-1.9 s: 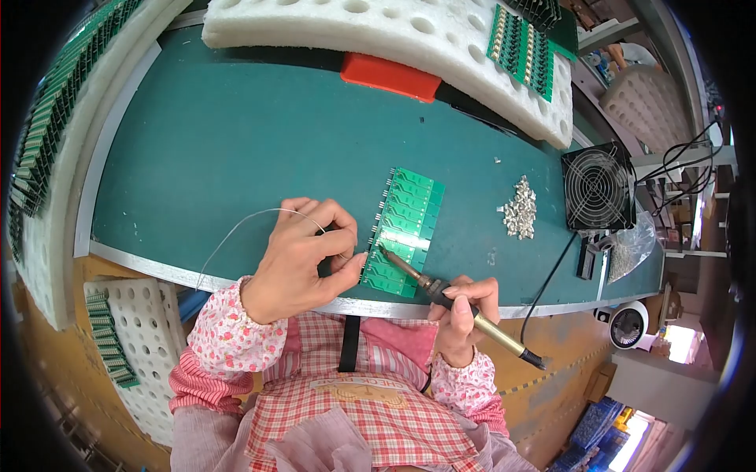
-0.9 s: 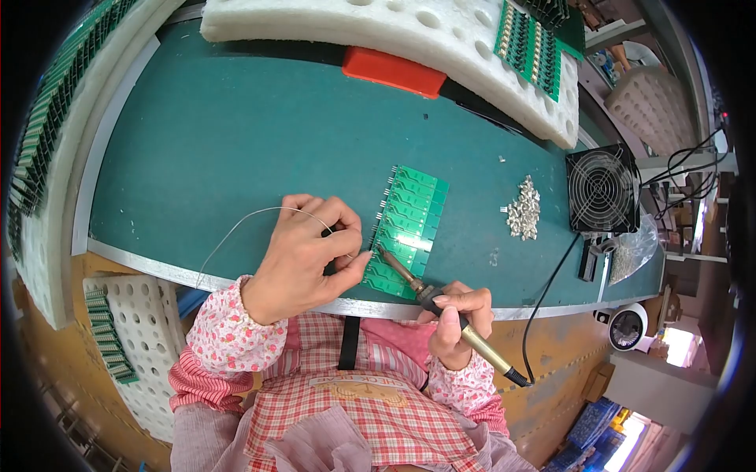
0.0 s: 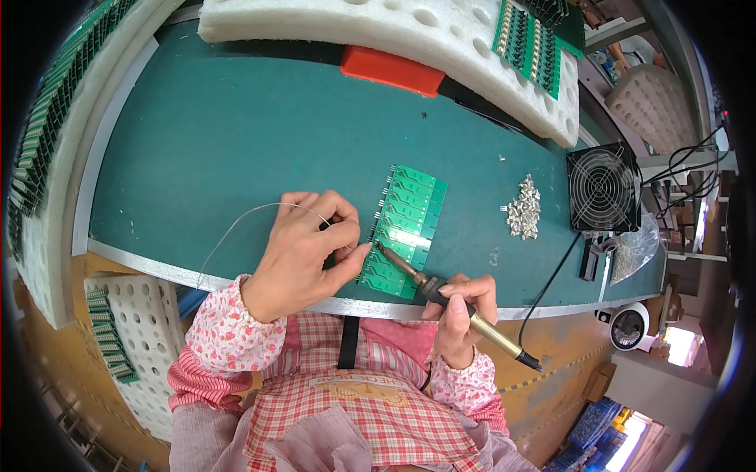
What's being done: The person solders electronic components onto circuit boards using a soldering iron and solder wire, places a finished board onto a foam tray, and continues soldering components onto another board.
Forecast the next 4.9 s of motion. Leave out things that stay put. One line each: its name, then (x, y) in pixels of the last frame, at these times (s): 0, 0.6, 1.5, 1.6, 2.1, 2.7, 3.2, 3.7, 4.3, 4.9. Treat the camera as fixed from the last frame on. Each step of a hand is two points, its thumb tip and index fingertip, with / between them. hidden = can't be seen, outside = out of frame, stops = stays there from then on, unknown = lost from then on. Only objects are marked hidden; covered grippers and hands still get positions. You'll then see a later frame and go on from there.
soldering iron: (456, 307) (457, 306) (465, 313) (464, 315) (453, 318) (447, 324) (453, 319) stops
left hand: (356, 250)/(337, 254) (358, 251)/(342, 254) (355, 254)/(341, 253) (349, 264)/(330, 266) (354, 266)/(335, 271) (355, 265)/(340, 264) (360, 262)/(343, 262) (359, 260)/(344, 262) (359, 261)/(350, 256) (357, 257)/(347, 255)
right hand: (450, 293)/(447, 289) (453, 293)/(450, 286) (465, 305)/(462, 295) (466, 310)/(460, 300) (446, 308)/(444, 302) (437, 313)/(438, 309) (448, 312)/(445, 303) (451, 303)/(446, 298) stops

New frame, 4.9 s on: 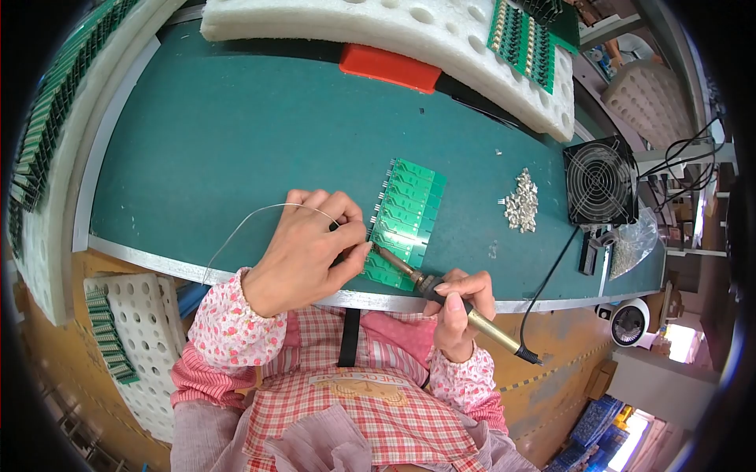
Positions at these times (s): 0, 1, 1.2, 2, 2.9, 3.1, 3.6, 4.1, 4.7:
soldering iron: (455, 303) (454, 317) (452, 317) (456, 315) (455, 314) (460, 317) (433, 291) (439, 292) (461, 312)
solder wire: (280, 204) (275, 231) (275, 232) (276, 234) (278, 236) (278, 239) (291, 280) (299, 273) (268, 235)
left hand: (357, 249)/(348, 246) (351, 270)/(346, 267) (350, 270)/(345, 267) (353, 270)/(346, 268) (354, 267)/(347, 265) (351, 266)/(347, 261) (373, 305)/(360, 294) (378, 306)/(360, 299) (342, 268)/(316, 281)
right hand: (447, 292)/(445, 287) (447, 307)/(442, 302) (445, 308)/(441, 304) (452, 306)/(446, 300) (446, 303)/(442, 298) (452, 306)/(447, 301) (399, 304)/(408, 297) (400, 303)/(411, 297) (453, 299)/(456, 293)

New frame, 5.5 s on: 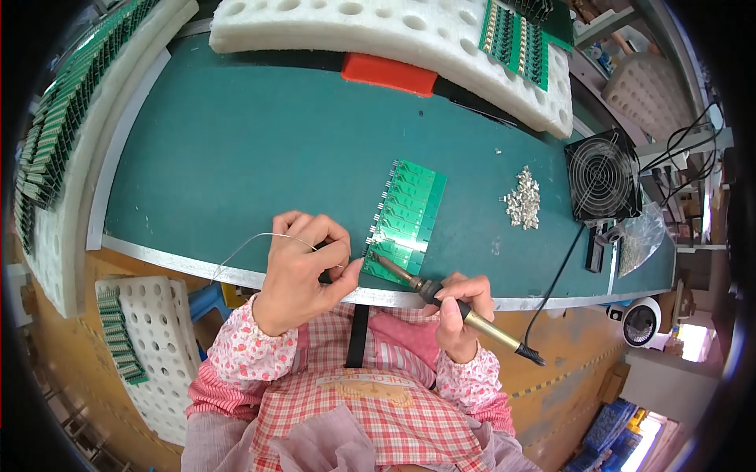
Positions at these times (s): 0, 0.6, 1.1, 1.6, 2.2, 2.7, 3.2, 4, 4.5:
left hand: (354, 263)/(335, 272) (348, 263)/(330, 275) (342, 275)/(322, 287) (345, 278)/(323, 290) (348, 277)/(326, 287) (348, 275)/(326, 285) (351, 275)/(330, 286) (355, 275)/(338, 278) (353, 273)/(339, 275)
right hand: (439, 295)/(445, 292) (439, 293)/(445, 290) (454, 303)/(454, 297) (441, 305)/(444, 302) stops

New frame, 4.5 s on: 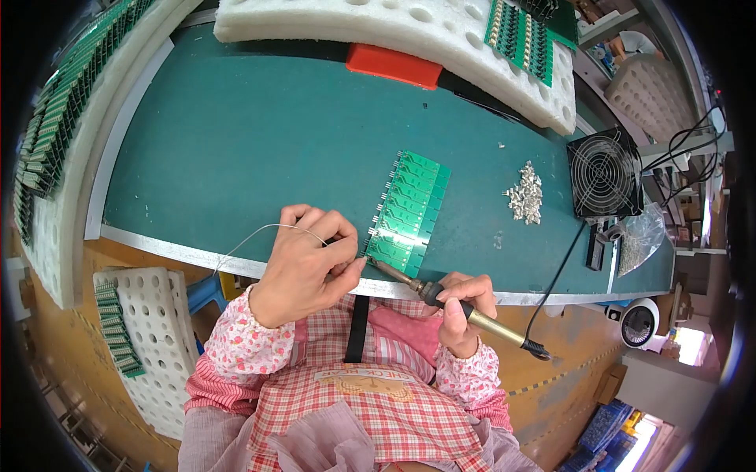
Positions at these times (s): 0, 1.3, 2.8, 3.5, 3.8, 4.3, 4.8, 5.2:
soldering iron: (457, 307) (456, 306) (530, 276) (525, 278) (482, 274) (470, 271) (469, 265) (465, 277)
solder wire: (283, 224) (286, 224) (340, 225) (190, 188) (140, 262) (175, 395) (122, 355) (69, 295)
green circuit board panel: (408, 214) (408, 214) (421, 197) (238, 206) (158, 266) (122, 387) (138, 370) (125, 391)
left hand: (355, 263)/(341, 265) (353, 257)/(345, 258) (412, 236)/(405, 210) (212, 226)/(228, 209) (157, 282)/(165, 264) (130, 392)/(132, 387) (143, 373)/(150, 374) (119, 374)/(123, 365)
right hand: (443, 297)/(446, 293) (438, 296)/(443, 293) (521, 254)/(519, 250) (523, 253)/(515, 244) (473, 253)/(464, 242) (461, 246)/(455, 232) (456, 243)/(455, 228) (452, 250)/(450, 236)

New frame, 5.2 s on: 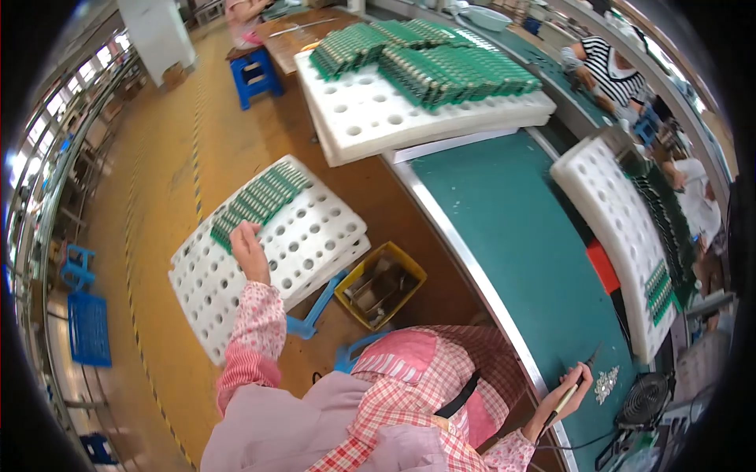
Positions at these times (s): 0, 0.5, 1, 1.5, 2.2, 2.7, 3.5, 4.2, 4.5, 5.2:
soldering iron: (572, 391) (576, 391) (574, 393) (577, 392) (590, 374) (584, 379) (578, 428) (563, 434) stops
solder wire: (339, 148) (416, 54) hidden hidden (564, 309) (583, 319) (568, 324) (558, 350) (558, 350) (569, 348)
green circuit board panel: hidden (412, 88) (368, 72) (452, 120) (568, 328) (574, 341) (564, 355) stops
left hand: (247, 222)/(255, 224) (418, 93)/(413, 55) (393, 86)/(382, 61) (431, 135)/(439, 117) (552, 327)/(562, 314) (567, 338)/(588, 324) (563, 363)/(568, 361) (555, 380)/(553, 376) (556, 378)/(559, 376) (566, 374)/(572, 376)
right hand: (580, 370)/(579, 365) (582, 375)/(581, 371) (582, 378)/(580, 374) (580, 376)/(584, 375) (575, 368)/(605, 358) (566, 375)/(600, 365) (578, 412)/(586, 410) (564, 424)/(566, 421) stops

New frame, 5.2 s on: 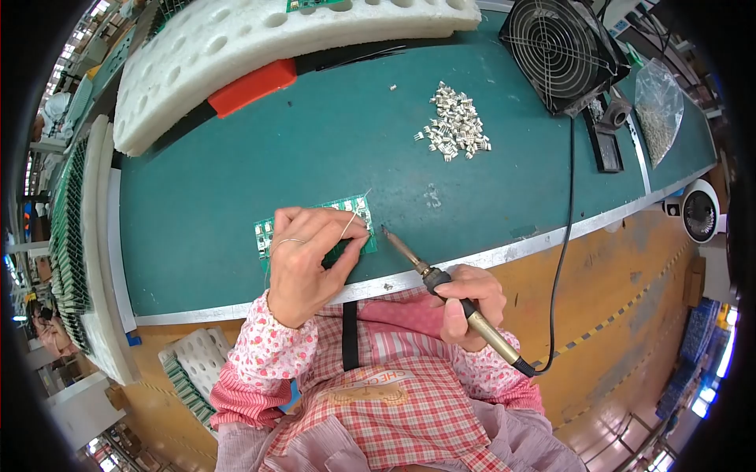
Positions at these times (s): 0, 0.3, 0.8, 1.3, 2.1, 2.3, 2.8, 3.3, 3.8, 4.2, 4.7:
soldering iron: (461, 303) (463, 303) (475, 307) (456, 301) (442, 296) (442, 297) (452, 310) (436, 304) (428, 300) (425, 302) (436, 315)
solder wire: (292, 241) (290, 239) (335, 229) (289, 255) (293, 245) (291, 241) (290, 239) (274, 262) (285, 257) (281, 241) (281, 241)
left hand: (353, 239)/(357, 235) (353, 239)/(357, 235) (342, 246)/(340, 249) (348, 260)/(336, 265) (350, 238)/(348, 230) (348, 233)/(349, 228) (350, 232)/(351, 227) (330, 266)/(318, 269) (338, 259)/(326, 263) (337, 237)/(338, 227) (337, 237)/(338, 227)
right hand: (439, 298)/(442, 287) (444, 294)/(446, 284) (452, 290)/(454, 283) (437, 291)/(436, 284) (428, 290)/(425, 279) (427, 289)/(424, 278) (438, 302)/(437, 293) (418, 297)/(419, 289) (409, 293)/(407, 285) (412, 292)/(411, 284) (421, 307)/(421, 299)

